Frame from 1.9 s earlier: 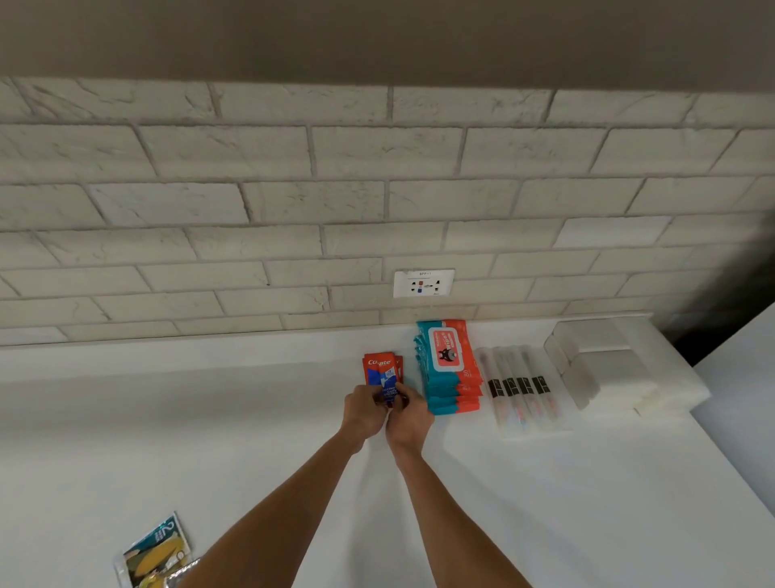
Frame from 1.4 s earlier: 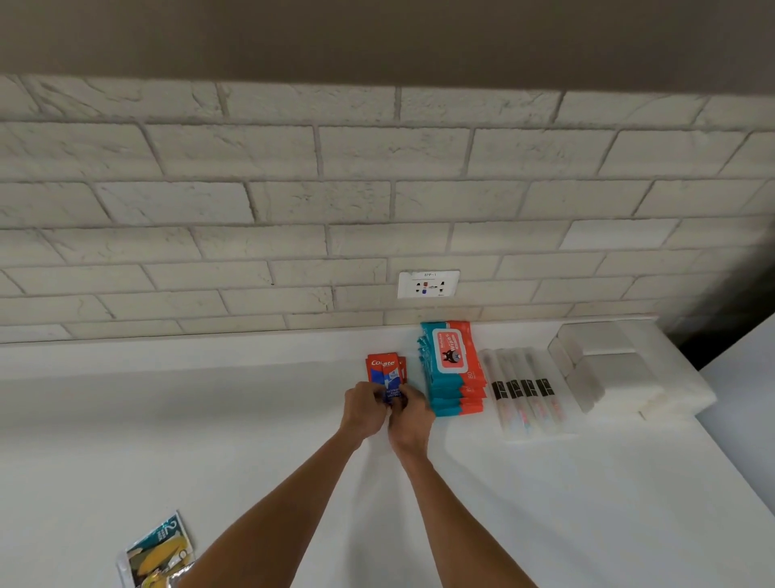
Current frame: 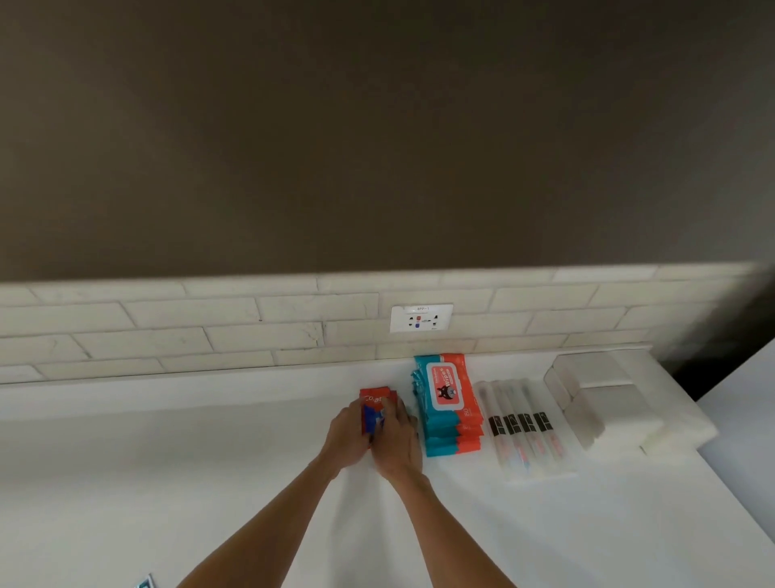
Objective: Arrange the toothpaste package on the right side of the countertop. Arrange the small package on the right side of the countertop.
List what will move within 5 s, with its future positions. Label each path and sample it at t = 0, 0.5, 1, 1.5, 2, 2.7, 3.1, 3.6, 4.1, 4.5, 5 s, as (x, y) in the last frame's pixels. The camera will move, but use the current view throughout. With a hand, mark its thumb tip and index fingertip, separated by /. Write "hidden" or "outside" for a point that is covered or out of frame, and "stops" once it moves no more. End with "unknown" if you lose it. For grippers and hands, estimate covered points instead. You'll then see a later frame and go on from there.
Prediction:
white and teal Cream Silk sachet: hidden hidden hidden hidden outside outside outside outside outside outside (284, 568)
left hand: (375, 424)/(369, 401) (380, 450)/(374, 424) (376, 438)/(370, 415) (329, 453)/(330, 415) outside/(196, 557) outside outside outside outside outside outside/(257, 556)
right hand: (373, 421)/(390, 390) (375, 436)/(387, 402) (374, 436)/(393, 400) (357, 442)/(375, 413) (267, 571)/(280, 536) outside outside outside outside outside outside/(291, 581)

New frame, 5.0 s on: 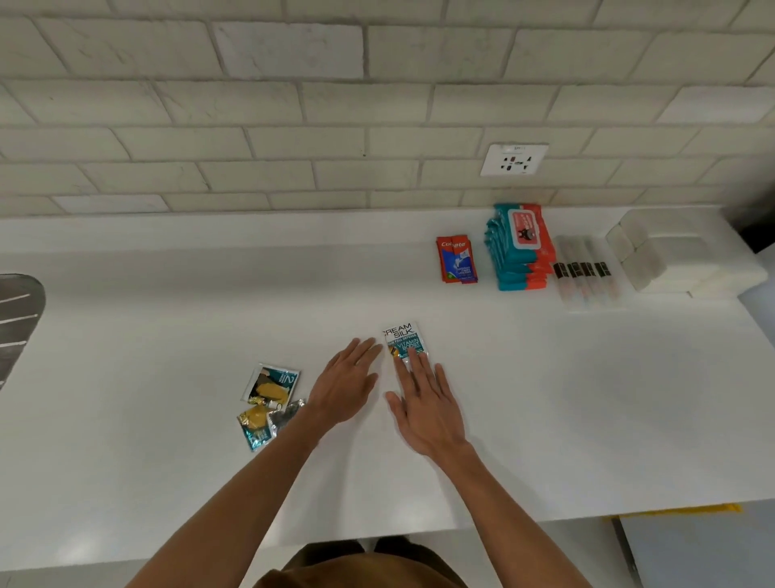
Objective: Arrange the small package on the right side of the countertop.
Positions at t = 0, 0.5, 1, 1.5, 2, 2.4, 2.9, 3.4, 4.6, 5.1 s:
white and teal Cream Silk sachet: (406, 344) (408, 275) (411, 254) stops
yellow and teal sachet: (272, 387) (272, 387) (272, 387) (272, 387) (272, 387) (282, 385) (321, 363) (383, 360) (379, 301) (380, 262)
left hand: (373, 373)/(377, 342) (377, 332)/(372, 305) (376, 331)/(371, 303) (376, 331)/(371, 304) (320, 343)/(321, 326) (295, 395)/(274, 360) (333, 357)/(306, 347) (361, 360)/(354, 373) (374, 338)/(370, 316) (376, 294)/(373, 270)
right hand: (394, 391)/(405, 357) (396, 313)/(408, 286) (392, 283)/(408, 260) (395, 278)/(408, 257) (361, 332)/(364, 315) (360, 362)/(361, 335) (367, 370)/(368, 343) (379, 370)/(387, 340) (385, 338)/(393, 310) (382, 294)/(391, 274)

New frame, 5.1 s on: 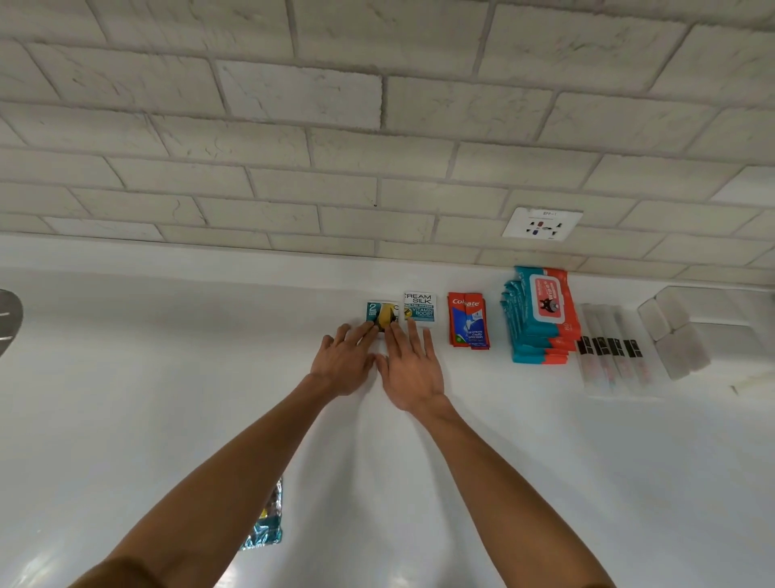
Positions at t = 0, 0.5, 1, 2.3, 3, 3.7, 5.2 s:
yellow and teal sachet: hidden hidden hidden (213, 535) (298, 506) (376, 401) (394, 303)
white and teal Cream Silk sachet: (266, 518) (266, 518) (266, 518) (331, 482) (393, 450) stops
left hand: (373, 355)/(373, 327) (380, 341)/(380, 314) (368, 341)/(371, 314) (213, 519)/(240, 487) (296, 461)/(303, 458) (366, 370)/(371, 368) (377, 322)/(382, 317)
right hand: (380, 356)/(393, 332) (386, 339)/(397, 311) (386, 341)/(398, 316) (296, 557)/(308, 512) (319, 504)/(330, 490) (391, 407)/(398, 408) (404, 316)/(402, 310)

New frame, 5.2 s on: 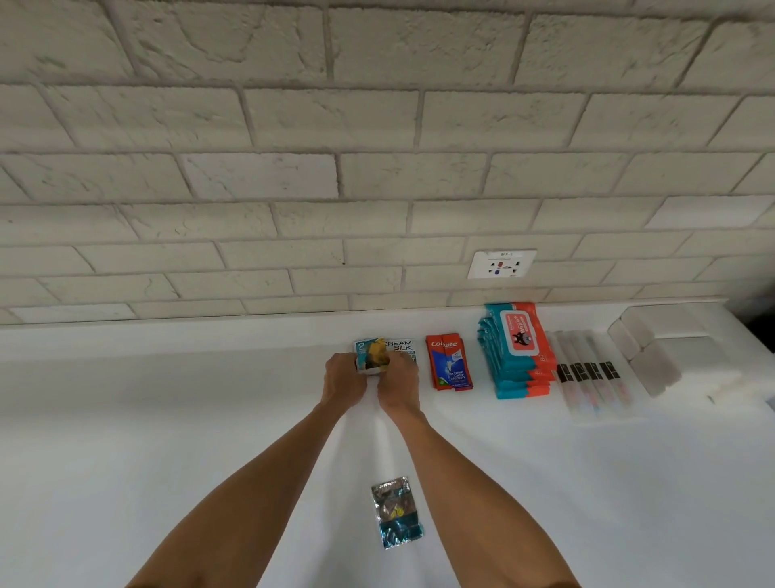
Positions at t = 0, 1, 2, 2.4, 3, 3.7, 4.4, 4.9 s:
white and teal Cream Silk sachet: (396, 512) (396, 512) (396, 506) (398, 515) (394, 486) (387, 476) (380, 450) (394, 388)
left hand: (358, 374)/(363, 369) (359, 381)/(360, 356) (396, 551)/(393, 490) (393, 531)/(388, 533) (366, 483)/(392, 497) (385, 497)/(377, 469) (397, 476)/(387, 467) (389, 409)/(381, 401)
right hand: (384, 365)/(382, 359) (375, 372)/(379, 343) (400, 532)/(397, 480) (408, 532)/(415, 495) (417, 508)/(416, 502) (408, 505)/(427, 474) (405, 476)/(412, 477) (416, 405)/(420, 397)

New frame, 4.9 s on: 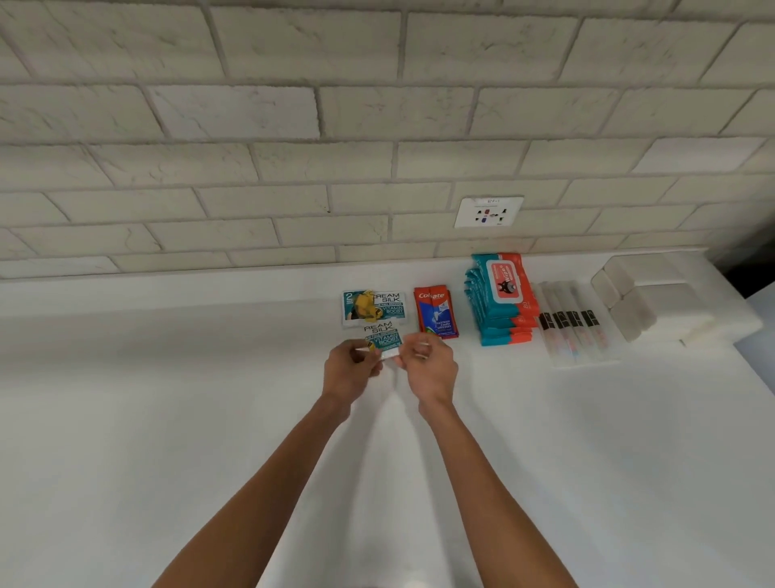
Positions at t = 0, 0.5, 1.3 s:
white and teal Cream Silk sachet: (383, 338) (389, 302) (389, 304)
left hand: (377, 353)/(370, 347) (363, 330)/(368, 313) (364, 337)/(365, 310)
right hand: (403, 350)/(406, 342) (408, 312)/(403, 306) (389, 329)/(388, 307)

